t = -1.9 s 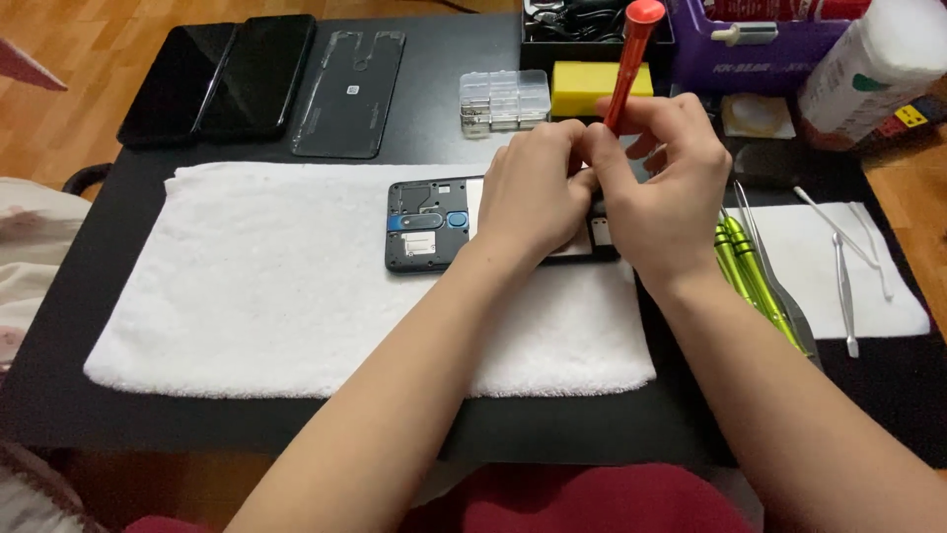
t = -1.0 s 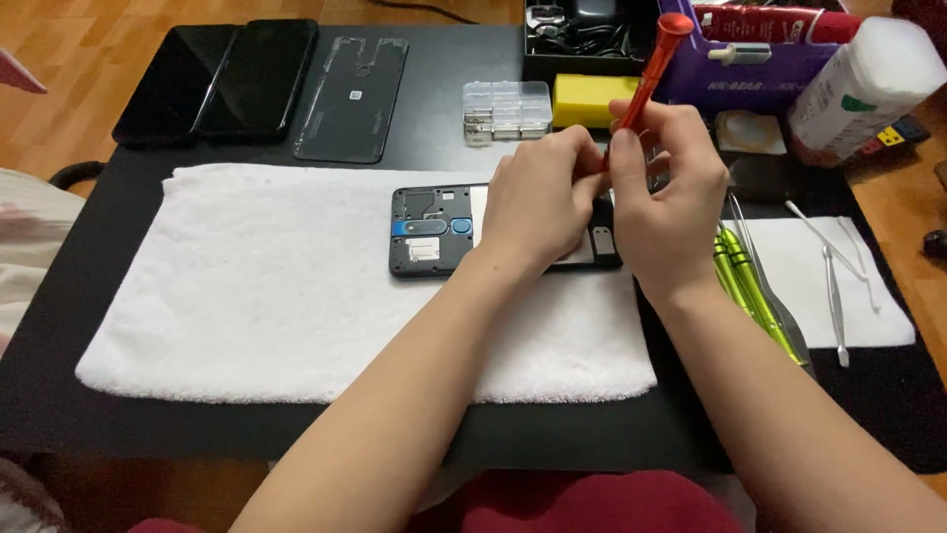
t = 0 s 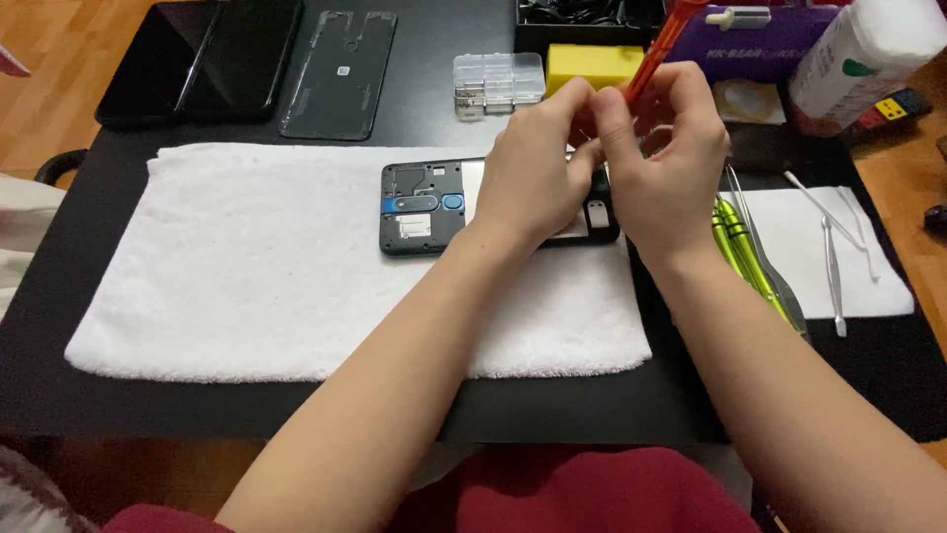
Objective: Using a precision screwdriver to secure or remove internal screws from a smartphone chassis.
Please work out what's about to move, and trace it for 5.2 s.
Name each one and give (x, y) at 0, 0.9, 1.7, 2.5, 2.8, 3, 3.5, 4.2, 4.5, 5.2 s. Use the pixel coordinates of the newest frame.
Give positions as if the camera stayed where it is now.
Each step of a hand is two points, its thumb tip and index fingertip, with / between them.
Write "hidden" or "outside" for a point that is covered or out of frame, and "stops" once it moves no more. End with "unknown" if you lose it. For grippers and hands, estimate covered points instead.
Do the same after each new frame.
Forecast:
red precision screwdriver: (650, 62) (718, 93) (706, 96) (698, 97) (699, 97) (701, 97) (699, 96) (694, 97) stops
left hand: (596, 142)/(594, 132) (460, 114)/(477, 106) (468, 107)/(471, 99) (479, 96)/(475, 102) (481, 104)/(479, 94) (480, 102)/(484, 97) (462, 109)/(479, 102) (482, 89)/(477, 99) (477, 91)/(478, 101) (474, 93)/(480, 98)
right hand: (606, 92)/(629, 99) (665, 60)/(686, 104) (639, 67)/(656, 112) (631, 74)/(650, 115) (633, 74)/(649, 112) (637, 71)/(654, 111) (635, 73)/(652, 112) (629, 74)/(647, 111) stops

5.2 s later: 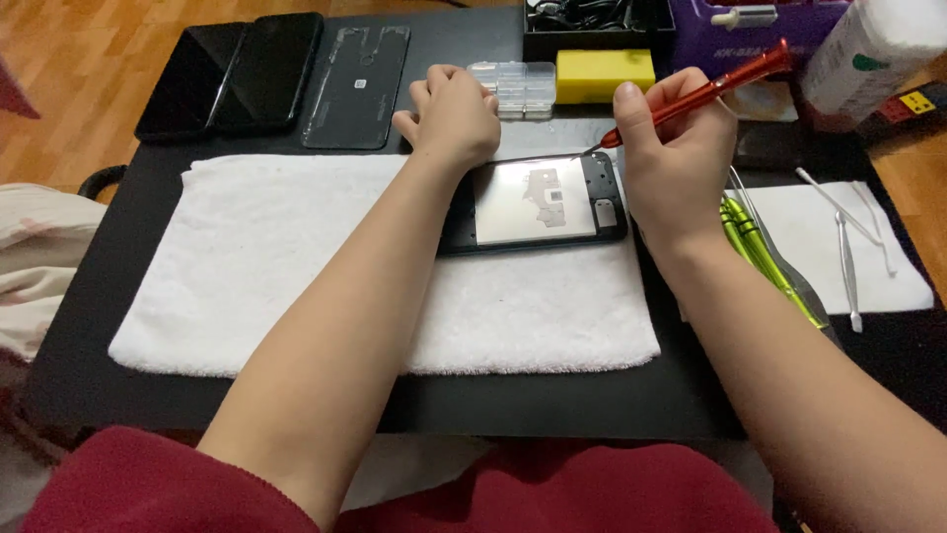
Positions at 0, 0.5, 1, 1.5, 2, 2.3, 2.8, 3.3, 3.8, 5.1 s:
red precision screwdriver: (690, 102) (688, 103) (689, 103) (685, 103) (692, 103) (688, 99) (688, 98) (685, 98) (685, 95) (627, 70)
left hand: (483, 103)/(489, 108) (485, 102)/(490, 103) (472, 109)/(490, 102) (468, 128)/(480, 95) (511, 82)/(520, 78) (554, 126)/(557, 123) (564, 119)/(560, 108) (561, 116)/(557, 109) (564, 118)/(560, 109) (566, 168)/(587, 144)
right hand: (624, 85)/(644, 121) (624, 86)/(644, 120) (623, 86)/(644, 120) (623, 85)/(641, 119) (636, 74)/(647, 107) (635, 70)/(644, 96) (643, 71)/(648, 89) (631, 80)/(637, 96) (638, 60)/(648, 111) (578, 118)/(595, 108)

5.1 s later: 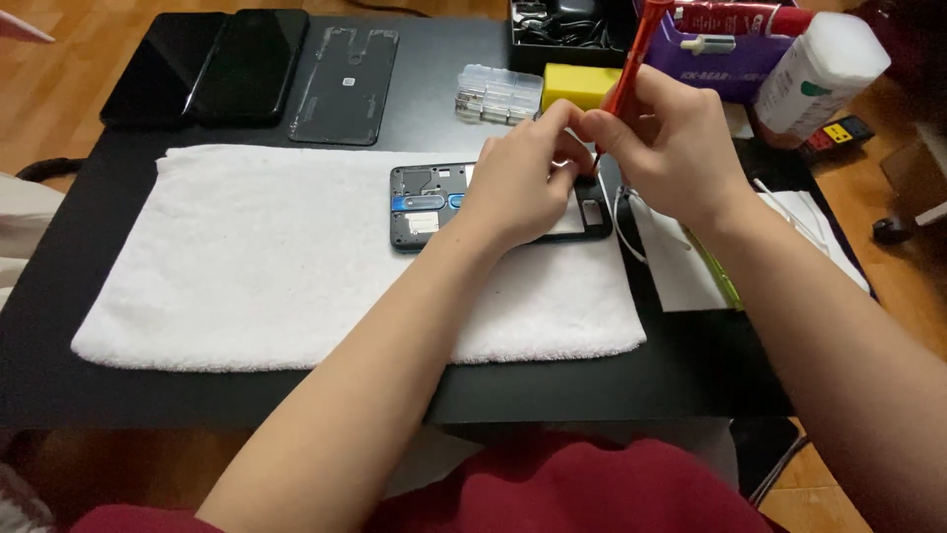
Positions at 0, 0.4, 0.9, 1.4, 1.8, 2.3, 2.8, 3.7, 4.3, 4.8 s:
red precision screwdriver: (627, 77) (634, 85) (637, 88) (633, 87) (624, 68) (637, 95) (639, 80) (620, 76) (638, 92) (633, 84)
left hand: (564, 167)/(585, 145) (564, 170)/(590, 152) (600, 168)/(587, 146) (580, 162)/(599, 135) (589, 147)/(603, 133) (584, 163)/(604, 137) (598, 139)/(617, 137) (589, 136)/(602, 132) (601, 154)/(595, 128) (595, 135)/(612, 134)
right hand: (582, 119)/(596, 111) (590, 119)/(600, 111) (582, 116)/(593, 101) (591, 103)/(611, 112) (610, 104)/(610, 95) (596, 117)/(634, 124) (616, 109)/(616, 115) (612, 109)/(606, 102) (604, 114)/(639, 118) (609, 111)/(620, 106)

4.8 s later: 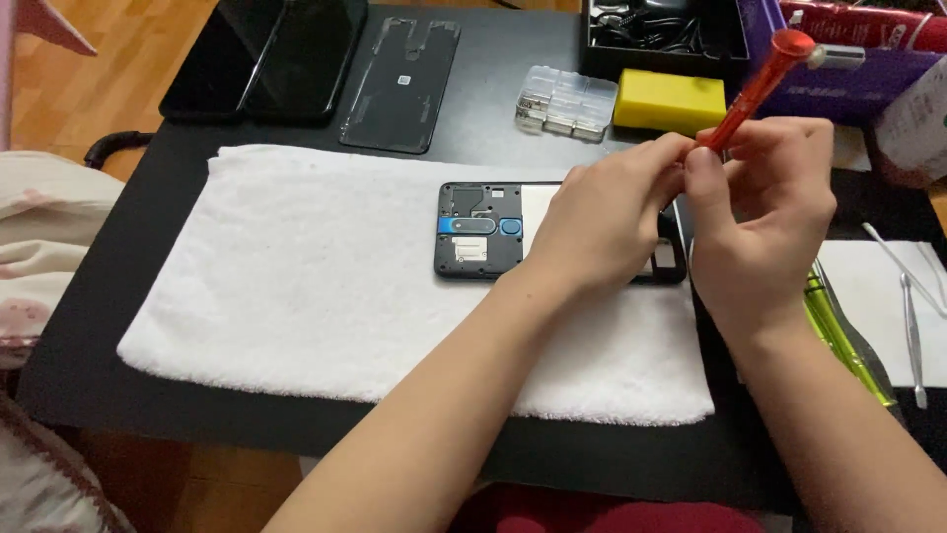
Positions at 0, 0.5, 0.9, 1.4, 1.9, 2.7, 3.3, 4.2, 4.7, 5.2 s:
red precision screwdriver: (735, 116) (741, 130) (750, 121) (757, 137) (756, 122) (762, 129) (768, 144) (762, 132) stops
left hand: (679, 171)/(698, 168) (672, 192)/(682, 169) (684, 181)/(690, 178) (700, 200)/(681, 175) (683, 178)/(699, 173) (693, 190)/(702, 176) (690, 216)/(711, 172) (684, 212)/(703, 167) (695, 186)/(706, 179) (690, 200)/(695, 173)
right hand: (701, 146)/(714, 138) (687, 144)/(737, 164) (713, 144)/(719, 136) (705, 141)/(748, 174) (727, 143)/(716, 131) (726, 148)/(728, 145) (702, 137)/(732, 152) (703, 131)/(740, 168) (732, 142)/(732, 141) (700, 131)/(744, 176)

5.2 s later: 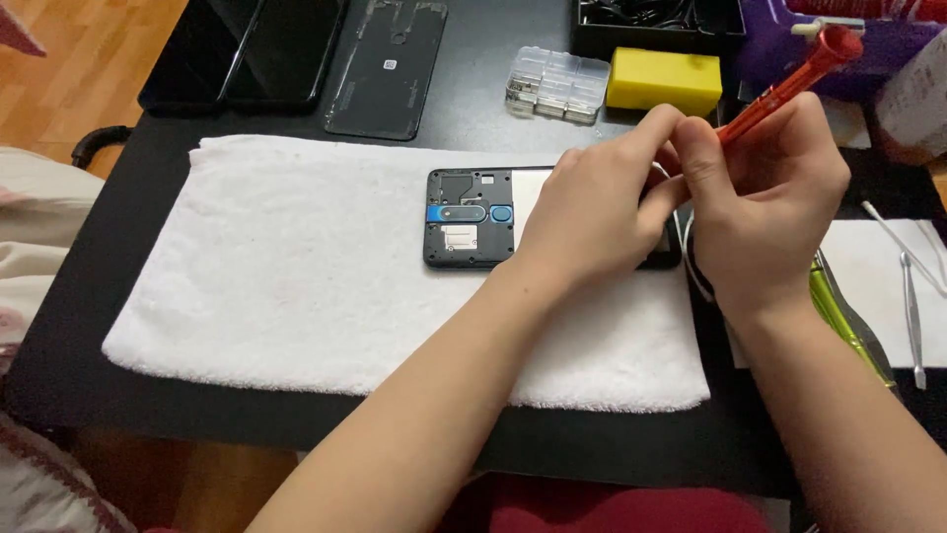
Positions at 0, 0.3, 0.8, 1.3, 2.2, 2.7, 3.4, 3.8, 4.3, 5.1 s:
red precision screwdriver: (756, 113) (750, 107) (763, 120) (760, 123) (772, 124) (760, 109) (809, 117) (770, 108) (753, 92) (748, 79)
left hand: (680, 184)/(685, 156) (681, 165)/(691, 160) (684, 190)/(693, 152) (684, 159)/(693, 167) (695, 192)/(686, 164) (684, 163)/(693, 163) (605, 165)/(640, 135) (628, 176)/(640, 152) stops
right hand: (690, 111)/(736, 158) (715, 123)/(716, 122) (693, 112)/(731, 129) (714, 123)/(724, 135) (707, 110)/(715, 143) (727, 119)/(716, 129) (755, 98)/(750, 128) (710, 98)/(722, 132) (685, 113)/(704, 147) (688, 99)/(697, 106)

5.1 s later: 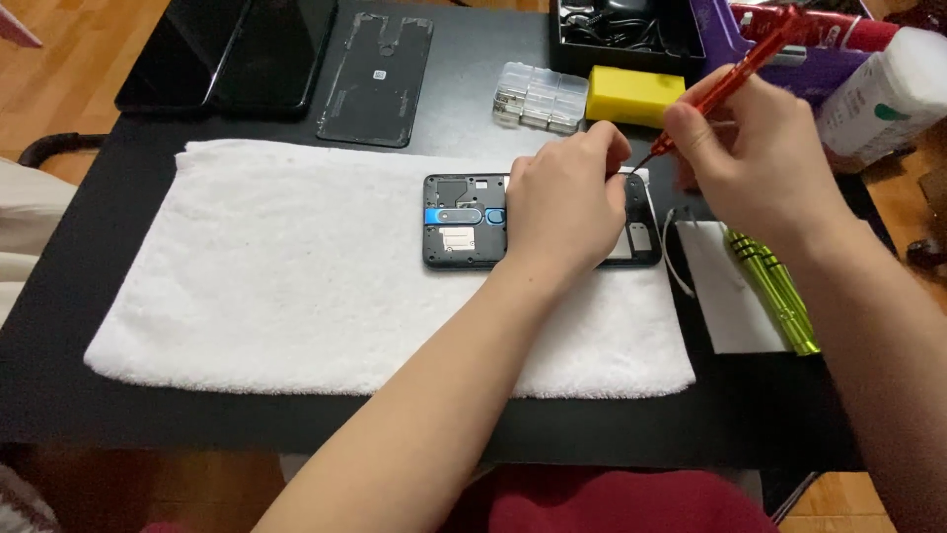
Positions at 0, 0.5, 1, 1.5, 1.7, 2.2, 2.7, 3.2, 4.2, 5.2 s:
red precision screwdriver: (719, 93) (712, 94) (708, 102) (664, 207) (672, 203) (682, 202) (687, 199) stops
left hand: (617, 175)/(622, 162) (616, 177)/(623, 162) (616, 171)/(621, 153) (494, 101)/(510, 102) (499, 99)/(505, 103) (481, 108)/(499, 95) (494, 107)/(500, 97) (501, 106)/(498, 100) (494, 102)/(501, 91) (481, 98)/(493, 92)
right hand: (668, 110)/(674, 117) (664, 124)/(662, 133) (643, 113)/(679, 152) (602, 197)/(599, 213) (615, 187)/(606, 204) (630, 182)/(617, 207) (635, 180)/(618, 207) (636, 177)/(619, 207) stops

